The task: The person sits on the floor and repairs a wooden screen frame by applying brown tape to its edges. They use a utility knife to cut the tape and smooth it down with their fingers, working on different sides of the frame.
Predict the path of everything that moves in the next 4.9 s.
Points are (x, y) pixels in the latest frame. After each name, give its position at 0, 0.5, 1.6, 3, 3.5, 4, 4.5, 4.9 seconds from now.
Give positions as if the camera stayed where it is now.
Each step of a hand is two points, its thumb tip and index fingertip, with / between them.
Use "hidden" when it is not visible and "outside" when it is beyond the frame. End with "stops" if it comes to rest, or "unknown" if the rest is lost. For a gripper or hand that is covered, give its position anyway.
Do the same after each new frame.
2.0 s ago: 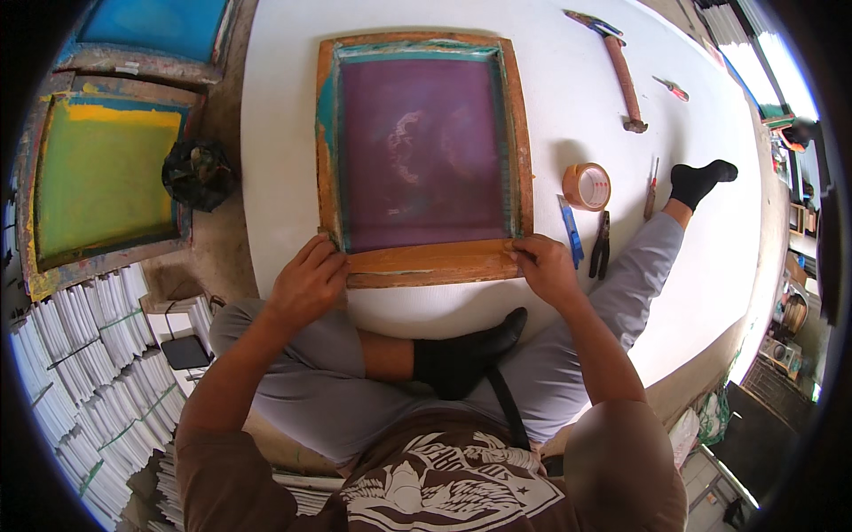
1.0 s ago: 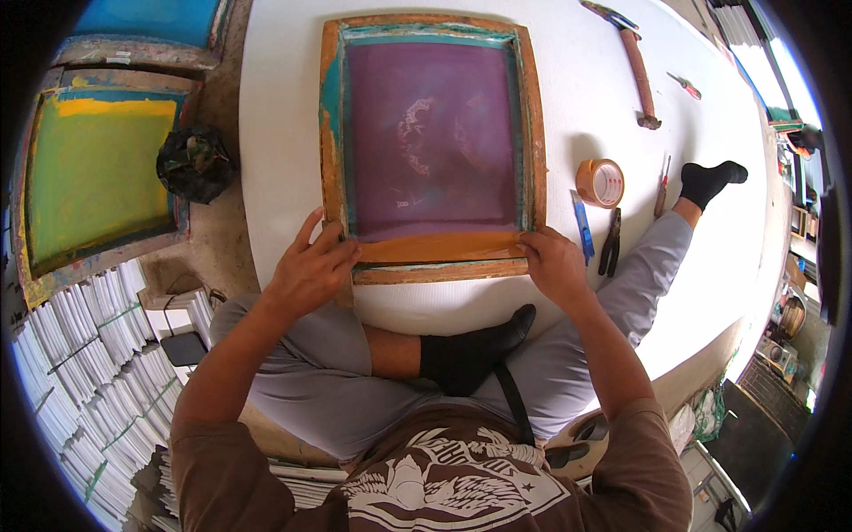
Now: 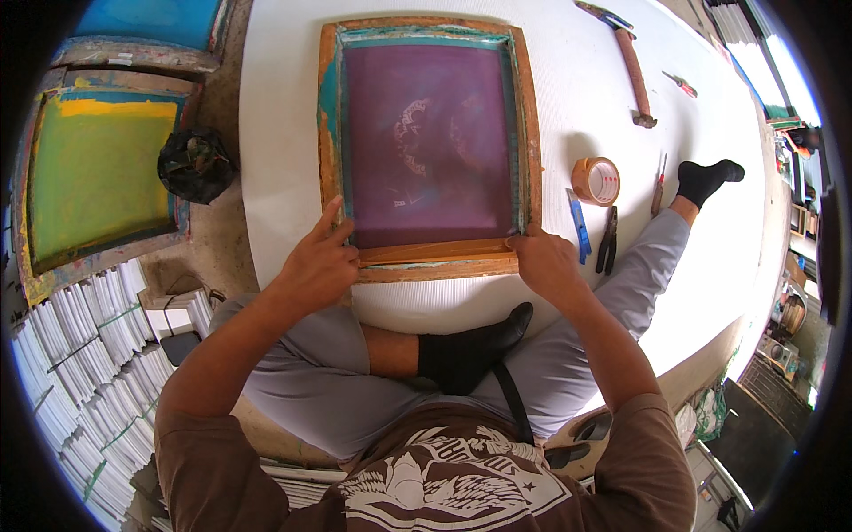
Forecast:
left hand: (345, 265)/(348, 262) (343, 265)/(344, 264) (342, 262)/(340, 264) (341, 262)/(340, 259) (343, 271)/(351, 256) (426, 296)/(423, 251) (428, 292)/(424, 248) (423, 289)/(419, 252)
right hand: (526, 250)/(513, 244) (522, 252)/(515, 245) (520, 255)/(520, 254) (519, 252)/(519, 250) (536, 241)/(524, 232) (521, 257)/(512, 249) (490, 259)/(486, 249) (479, 266)/(467, 248)

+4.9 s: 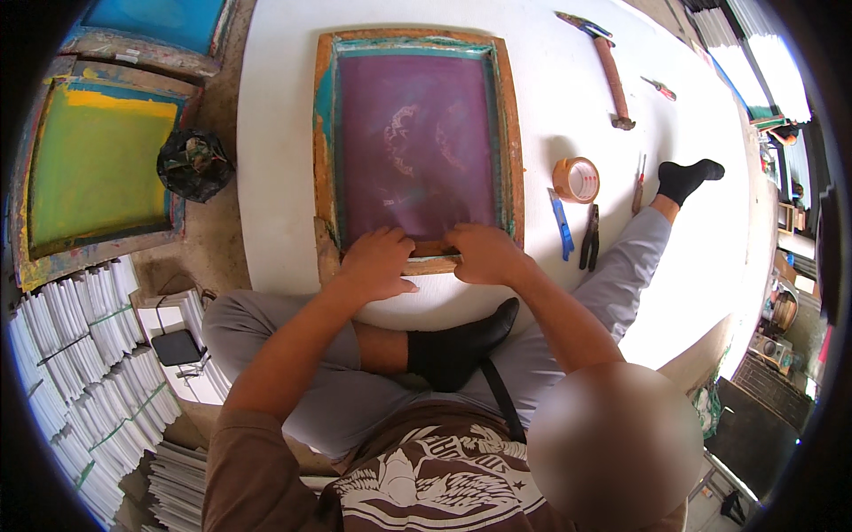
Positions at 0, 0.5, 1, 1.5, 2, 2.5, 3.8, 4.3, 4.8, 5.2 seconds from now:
strip of brown tape: (429, 247) (409, 250) (394, 251) (440, 246) (439, 247) (438, 247) (417, 246) stops
left hand: (411, 287)/(407, 252) (384, 288)/(377, 250) (328, 237)/(314, 208) (329, 216)/(319, 215) (333, 217)/(317, 213) (334, 217)/(316, 214) (331, 214)/(313, 208) stops
right hand: (465, 265)/(454, 248) (432, 273)/(425, 250) (415, 264)/(406, 247) (372, 277)/(363, 251) (366, 281)/(359, 254) (367, 279)/(357, 254) (450, 235)/(480, 251) (444, 212)/(470, 232) (391, 207)/(425, 232) (398, 206)/(440, 232)

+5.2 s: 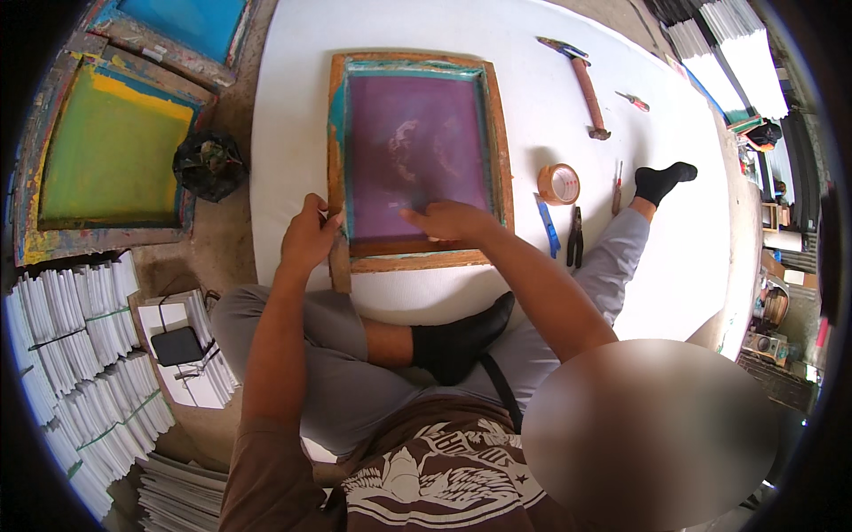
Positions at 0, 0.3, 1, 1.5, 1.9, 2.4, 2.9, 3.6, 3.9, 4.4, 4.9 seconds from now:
left hand: (340, 215)/(322, 209) (342, 215)/(325, 209) (344, 214)/(328, 206) (343, 213)/(325, 206) (341, 212)/(324, 206) (370, 230)/(353, 204) (370, 268)/(358, 248) (365, 274)/(347, 251) (362, 277)/(346, 258) (361, 284)/(348, 264) (355, 273)/(342, 240)
right hand: (401, 210)/(438, 237) (359, 210)/(398, 243) (344, 210)/(372, 243) (446, 196)/(466, 238) (494, 262)/(492, 240) (482, 264)/(476, 234) (466, 265)/(467, 242) (484, 267)/(491, 240) (488, 271)/(492, 243) (496, 277)/(506, 223) (482, 263)/(480, 230)

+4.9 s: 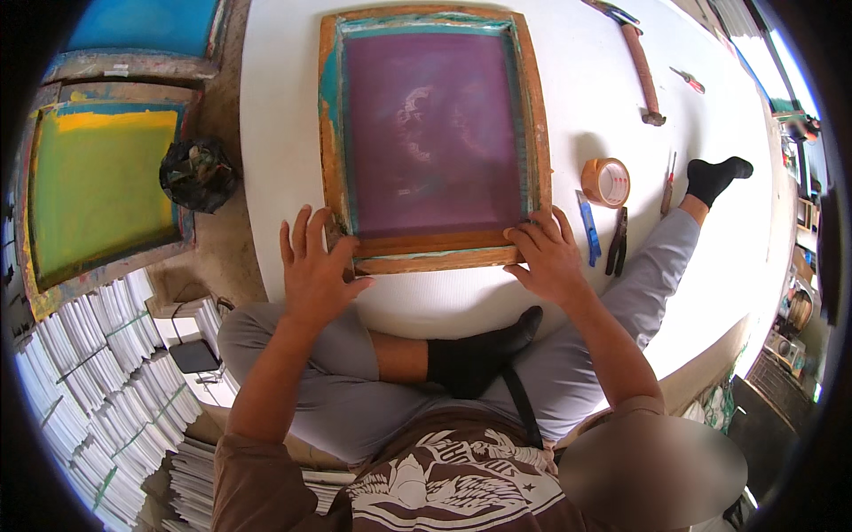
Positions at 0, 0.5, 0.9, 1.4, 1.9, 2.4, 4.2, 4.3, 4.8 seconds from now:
strip of brown tape: (435, 243) (438, 244) (442, 241) (446, 247) (441, 247) (452, 245) (482, 247) stops
roll of brown tape: (606, 182) (606, 182) (606, 182) (606, 182) (606, 182) (606, 182) (572, 190) (572, 191) (571, 201)
left hand: (368, 282)/(350, 248) (371, 280)/(357, 259) (371, 278)/(363, 255) (403, 289)/(407, 257) (401, 290)/(394, 262) (403, 270)/(392, 239) (556, 168)/(547, 157) (556, 171)/(547, 158) (551, 188)/(541, 179)
right hand: (512, 267)/(511, 232) (511, 269)/(514, 241) (519, 267)/(520, 241) (491, 281)/(490, 248) (493, 277)/(496, 242) (502, 253)/(516, 227) (558, 210)/(570, 196) (558, 210)/(570, 196) (555, 219)/(564, 200)

